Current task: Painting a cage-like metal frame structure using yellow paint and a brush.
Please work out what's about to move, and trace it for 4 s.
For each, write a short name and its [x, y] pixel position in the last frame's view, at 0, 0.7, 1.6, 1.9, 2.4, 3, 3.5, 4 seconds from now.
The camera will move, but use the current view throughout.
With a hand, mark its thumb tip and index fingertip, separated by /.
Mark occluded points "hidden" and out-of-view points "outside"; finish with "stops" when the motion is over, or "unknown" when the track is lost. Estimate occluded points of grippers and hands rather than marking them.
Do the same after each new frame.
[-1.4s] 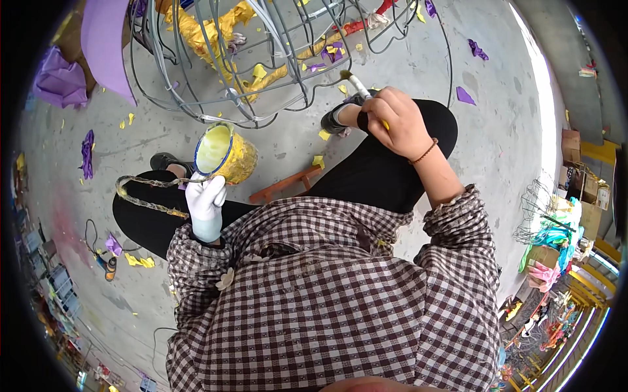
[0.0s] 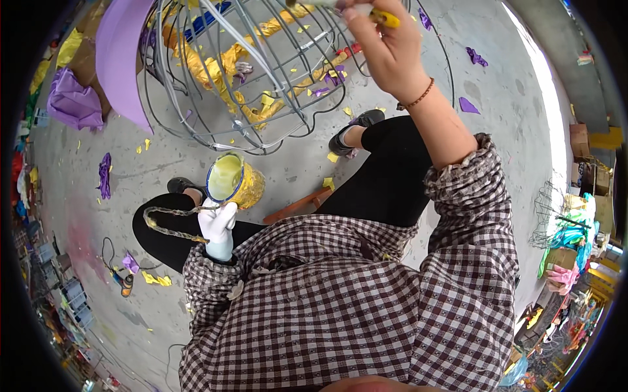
yellow-stained paint cup with blue rim: [235, 181] [275, 183] [271, 189] [262, 182] [189, 184] [127, 202] stops
paintbrush with white-wrapped yellow handle: [345, 7] [287, 189] [321, 138] [332, 134] [326, 19] [336, 15] outside [360, 35]
left hand: [230, 203]/[229, 194] [272, 216]/[259, 211] [266, 220]/[249, 219] [255, 215]/[241, 216] [194, 212]/[184, 197] [126, 224]/[132, 236] stops
right hand: [355, 22]/[351, 10] [285, 191]/[283, 183] [334, 124]/[331, 122] [345, 129]/[342, 124] outside/[359, 4] [353, 5]/[357, 14] outside [377, 40]/[371, 35]

